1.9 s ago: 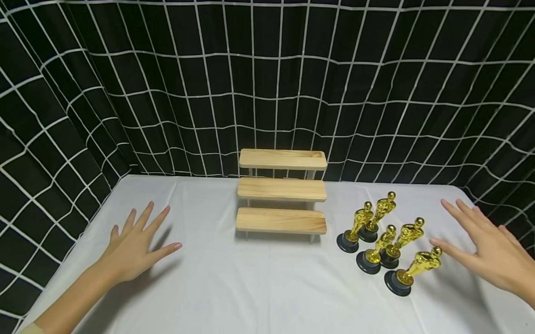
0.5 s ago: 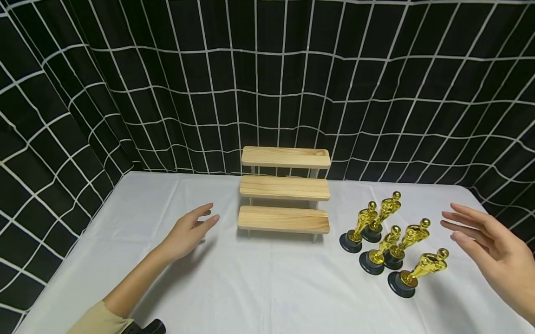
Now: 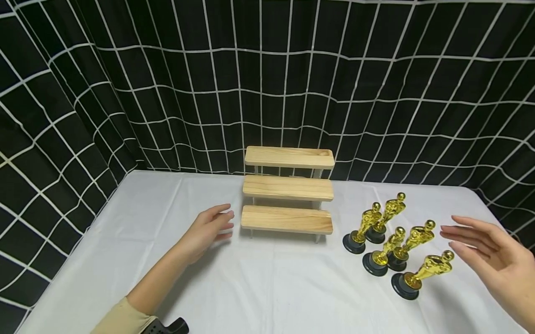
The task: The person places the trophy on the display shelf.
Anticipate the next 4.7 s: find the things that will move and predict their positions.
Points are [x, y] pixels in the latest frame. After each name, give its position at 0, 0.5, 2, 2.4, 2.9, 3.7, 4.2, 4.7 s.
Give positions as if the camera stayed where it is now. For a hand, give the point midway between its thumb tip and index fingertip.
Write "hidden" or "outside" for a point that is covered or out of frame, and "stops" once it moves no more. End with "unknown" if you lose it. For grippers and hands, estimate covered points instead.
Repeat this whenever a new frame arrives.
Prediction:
gold trophy statuette with black base: [422, 274] [422, 274] [427, 270] [431, 266] [433, 261] [418, 249] [398, 238] [373, 224]
left hand: [246, 207] [252, 210] [258, 213] stops
right hand: [444, 222] [437, 236] [436, 247] [439, 242] [441, 234] [430, 224] [413, 217] [386, 203]

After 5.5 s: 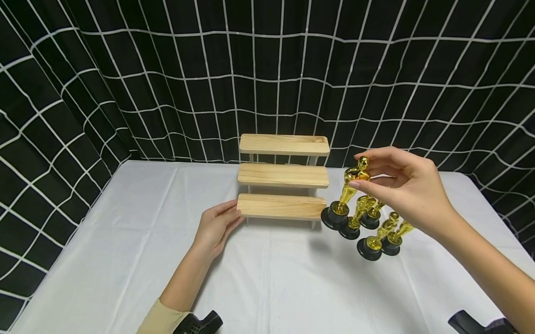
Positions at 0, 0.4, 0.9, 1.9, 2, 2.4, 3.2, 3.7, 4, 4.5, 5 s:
gold trophy statuette with black base: [346, 194] [334, 183] [324, 172] [304, 144] [303, 141] [297, 131] [282, 114] [273, 113] stops
right hand: [359, 174] [346, 163] [334, 152] [315, 125] [314, 122] [308, 113] [294, 96] [285, 97] [284, 98] [295, 100] [308, 119]

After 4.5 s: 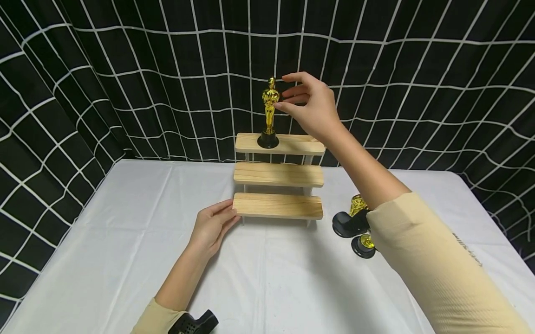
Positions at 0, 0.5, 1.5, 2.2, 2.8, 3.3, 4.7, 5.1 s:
right hand: [291, 99] [304, 118] [333, 148] [356, 171] [372, 188] [377, 202] [379, 214] [379, 214]

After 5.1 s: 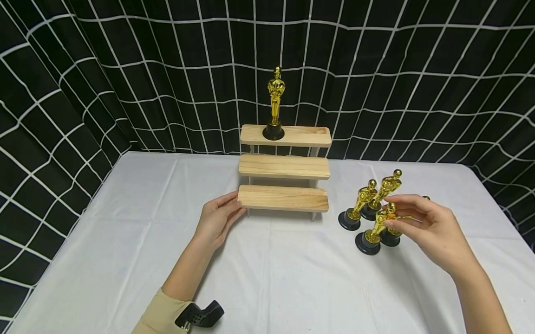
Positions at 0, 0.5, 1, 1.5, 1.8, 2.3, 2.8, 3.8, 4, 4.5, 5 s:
gold trophy statuette with black base: [378, 228] [377, 227] [377, 224] [377, 216] [374, 211] [364, 200] [357, 189] [347, 165] [345, 160] [342, 148] [338, 137]
right hand: [386, 208] [386, 206] [387, 203] [387, 195] [384, 189] [376, 179] [369, 165] [361, 142] [359, 137] [355, 126] [351, 115]

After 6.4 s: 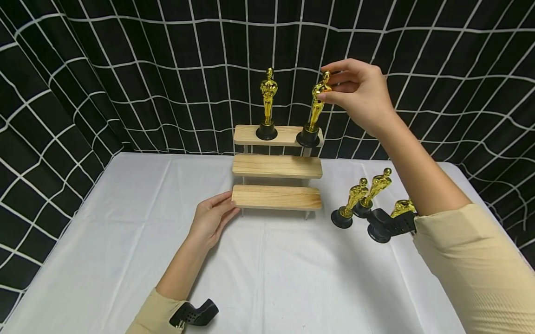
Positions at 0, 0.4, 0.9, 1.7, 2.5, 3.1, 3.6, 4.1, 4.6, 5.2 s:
gold trophy statuette with black base: [316, 110] [313, 107] [309, 106] stops
right hand: [328, 91] [324, 88] [318, 87] [315, 87] [326, 90] [331, 98] [339, 112] [352, 129] [358, 148] [360, 164]

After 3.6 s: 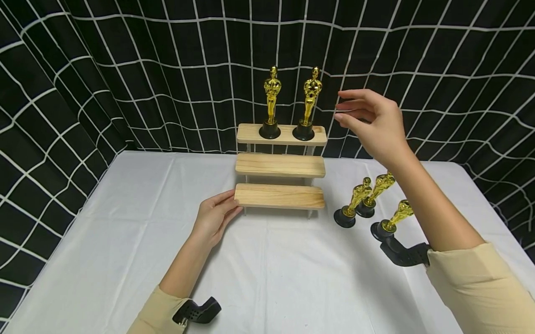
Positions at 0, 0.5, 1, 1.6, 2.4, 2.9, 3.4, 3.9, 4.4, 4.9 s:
gold trophy statuette with black base: [354, 202] [354, 202] [354, 202] [354, 202] [354, 202] [354, 202] [353, 202] [353, 197] [353, 194] [352, 190]
right hand: [343, 111] [355, 128] [361, 147] [364, 163] [364, 181] [364, 184] [364, 182] [363, 178] [363, 173] [363, 170]

